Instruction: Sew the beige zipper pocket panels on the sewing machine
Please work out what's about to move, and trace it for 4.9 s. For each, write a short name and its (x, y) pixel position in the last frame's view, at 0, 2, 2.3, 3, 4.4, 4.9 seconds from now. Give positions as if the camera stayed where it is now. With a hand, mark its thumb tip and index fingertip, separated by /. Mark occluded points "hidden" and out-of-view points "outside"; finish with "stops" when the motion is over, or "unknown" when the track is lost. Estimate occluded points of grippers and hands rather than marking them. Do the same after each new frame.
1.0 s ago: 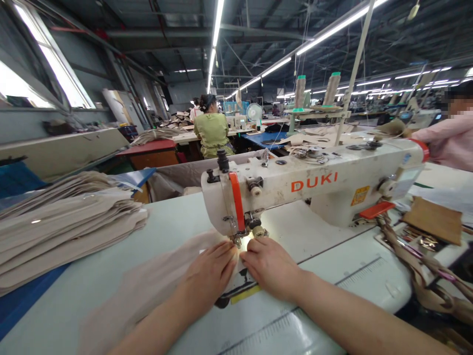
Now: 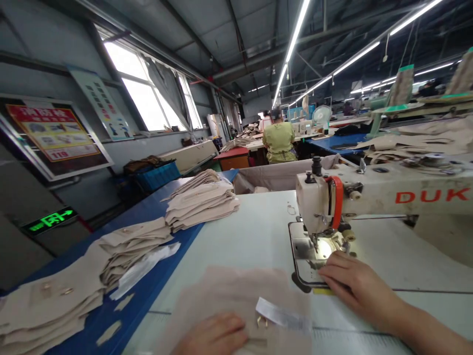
beige zipper pocket panel: (52, 294) hidden (100, 172) (254, 298) (254, 288) (254, 288)
right hand: (325, 275)/(318, 283) (322, 280)/(319, 288) (323, 277)/(321, 288) (323, 271)/(327, 282) (321, 301)/(312, 303) (318, 299)/(310, 303)

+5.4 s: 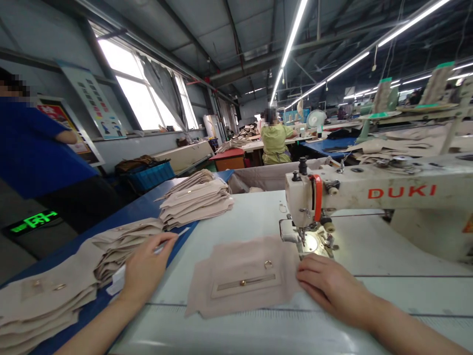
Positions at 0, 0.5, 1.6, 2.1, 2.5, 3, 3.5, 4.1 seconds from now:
beige zipper pocket panel: (242, 277) (242, 277) (251, 260) (252, 257) (252, 256) (253, 255) (251, 260) (249, 261)
white satin label: (170, 240) (284, 256) (296, 251) hidden hidden hidden hidden hidden
left hand: (172, 239)/(174, 240) (279, 256)/(281, 262) (291, 247)/(296, 258) (292, 251)/(298, 258) (291, 252)/(297, 259) (293, 253)/(298, 260) (291, 254)/(297, 261) (289, 265)/(298, 254)
right hand: (302, 282)/(296, 288) (304, 284)/(299, 286) (304, 286)/(301, 287) (304, 286)/(301, 287) (306, 285)/(305, 289) (305, 283)/(305, 288) (306, 266)/(301, 263) (305, 264)/(302, 262)

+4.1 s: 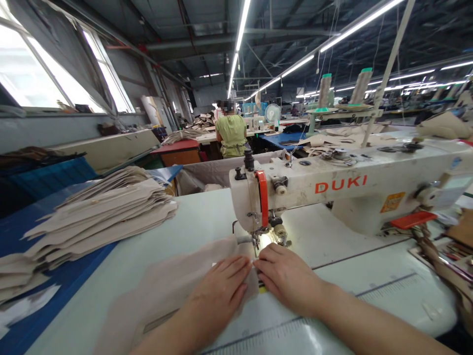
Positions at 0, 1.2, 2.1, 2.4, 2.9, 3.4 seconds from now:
beige zipper pocket panel: (181, 301) (192, 279) (192, 287) (192, 280) (195, 276) (196, 267)
left hand: (240, 282)/(252, 264) (251, 264)/(259, 252) (240, 287)/(250, 264) (239, 283)/(248, 261) (250, 274)/(253, 250) (246, 255)/(254, 256)
right hand: (258, 276)/(256, 273) (263, 261)/(262, 261) (262, 264)/(262, 274) (264, 264)/(263, 273) (266, 257)/(265, 266) (268, 251)/(268, 259)

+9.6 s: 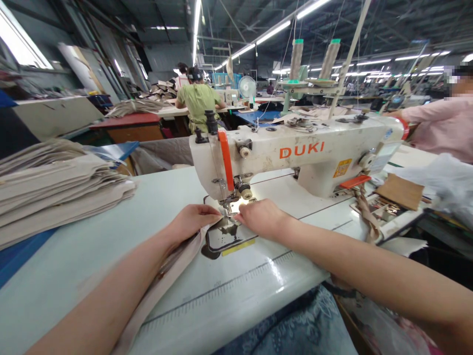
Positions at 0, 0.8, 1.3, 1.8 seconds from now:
beige zipper pocket panel: (171, 271) (104, 314) (98, 319) (96, 322)
white satin label: hidden (176, 260) (183, 262) (181, 268)
pink-handled thread snips: (236, 217) (284, 204) (296, 202) (296, 202)
tan fabric strap: hidden (340, 261) (332, 234) (332, 234)
left hand: (223, 218)/(221, 221) (207, 283)/(212, 259) (200, 316)/(215, 276) (204, 353)/(211, 288)
right hand: (234, 217)/(244, 215) (278, 202)/(287, 208) (238, 253)/(231, 251) (218, 260)/(210, 256)

